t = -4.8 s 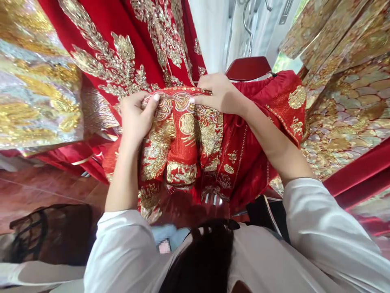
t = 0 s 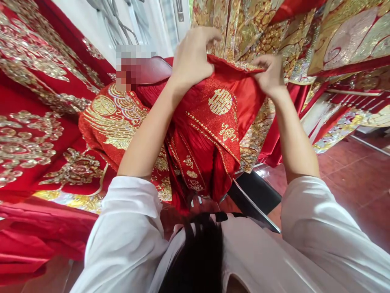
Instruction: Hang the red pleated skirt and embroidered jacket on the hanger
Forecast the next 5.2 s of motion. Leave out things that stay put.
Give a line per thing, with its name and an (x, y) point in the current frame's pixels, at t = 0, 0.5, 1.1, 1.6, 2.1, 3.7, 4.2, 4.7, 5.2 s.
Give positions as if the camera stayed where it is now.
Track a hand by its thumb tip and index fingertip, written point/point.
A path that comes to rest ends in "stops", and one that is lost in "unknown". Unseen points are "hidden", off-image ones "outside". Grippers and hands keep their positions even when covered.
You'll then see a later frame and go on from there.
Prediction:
red and gold embroidered jacket: (125, 130) (134, 133) (172, 144) (171, 137) (171, 133) (166, 128) (169, 128) (172, 129) (174, 135)
left hand: (212, 67)/(224, 42) (225, 104)/(227, 87) (127, 76)/(126, 73) (107, 52)/(105, 88) (161, 131)/(142, 108) (191, 168)/(192, 169) (167, 197)/(169, 200) (178, 199)/(173, 205) unknown
right hand: (243, 75)/(246, 77) (280, 67)/(262, 50) (186, 89)/(181, 64) (173, 55)/(187, 70) (200, 108)/(202, 85) (173, 157)/(177, 157) (216, 182)/(220, 179) (215, 185)/(218, 182) (209, 192)/(210, 188)

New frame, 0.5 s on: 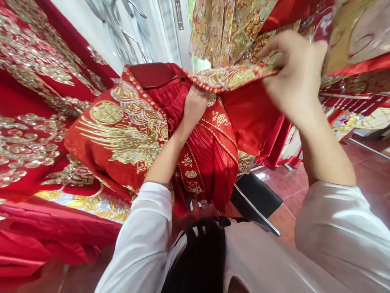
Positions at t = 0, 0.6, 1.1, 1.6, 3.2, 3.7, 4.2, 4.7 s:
red and gold embroidered jacket: (134, 134) (171, 145) (170, 139) (170, 135) (165, 130) (168, 130) (171, 131) (173, 137)
left hand: (222, 107)/(224, 91) (129, 82)/(128, 78) (112, 60)/(109, 92) (161, 132)/(143, 111) (190, 169)/(191, 170) (166, 199)/(168, 202) (177, 201)/(172, 207) unknown
right hand: (271, 73)/(255, 58) (184, 93)/(180, 70) (172, 62)/(186, 76) (198, 111)/(200, 89) (172, 158)/(176, 158) (215, 184)/(218, 181) (213, 186)/(217, 184) (207, 193)/(208, 189)

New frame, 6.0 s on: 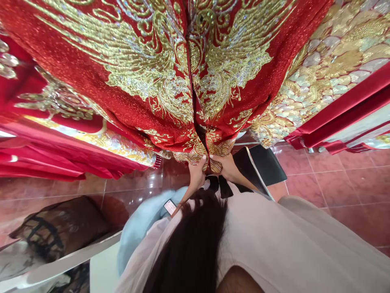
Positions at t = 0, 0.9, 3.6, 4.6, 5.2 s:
red and gold embroidered jacket: (194, 81) (192, 82) (191, 69) (186, 70) (190, 68)
right hand: (209, 156)/(213, 147) (206, 163)/(209, 167) (198, 140)/(197, 141) outside outside

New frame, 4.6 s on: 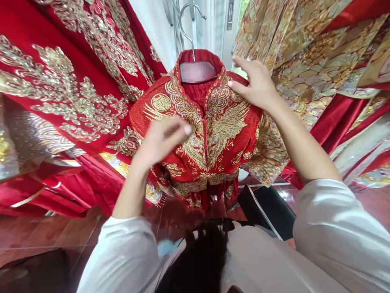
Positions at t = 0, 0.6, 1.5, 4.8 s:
red and gold embroidered jacket: (200, 130) (203, 131) (206, 126) (250, 199)
red pleated skirt: (200, 92) (200, 92) (200, 92) (200, 133)
left hand: (190, 129)/(190, 133) (168, 76)/(166, 90) (171, 93)/(165, 82) (197, 174)/(199, 174)
right hand: (230, 86)/(232, 79) (235, 72)/(246, 86) (214, 172)/(220, 171) unknown

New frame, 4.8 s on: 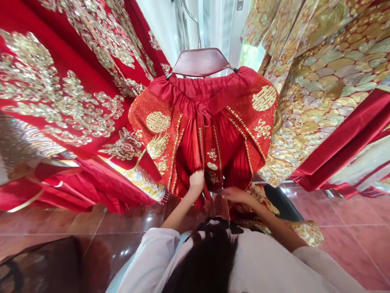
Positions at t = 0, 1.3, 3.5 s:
red pleated skirt: (204, 130) (206, 135) (210, 177)
left hand: (200, 174)/(202, 174) (201, 153)/(203, 155) (162, 157)/(159, 159)

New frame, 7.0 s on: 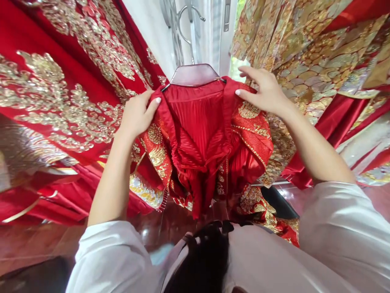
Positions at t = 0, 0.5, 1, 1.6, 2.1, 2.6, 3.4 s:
left hand: (160, 97)/(159, 103) (161, 75)/(142, 90) (161, 66)/(146, 85) (150, 90)/(160, 111) (161, 95)/(157, 106) (159, 73)/(143, 91) (159, 94)/(154, 105)
right hand: (237, 92)/(235, 74) (225, 85)/(235, 96) (225, 80)/(231, 93) (244, 85)/(243, 99) (233, 91)/(230, 89) unknown

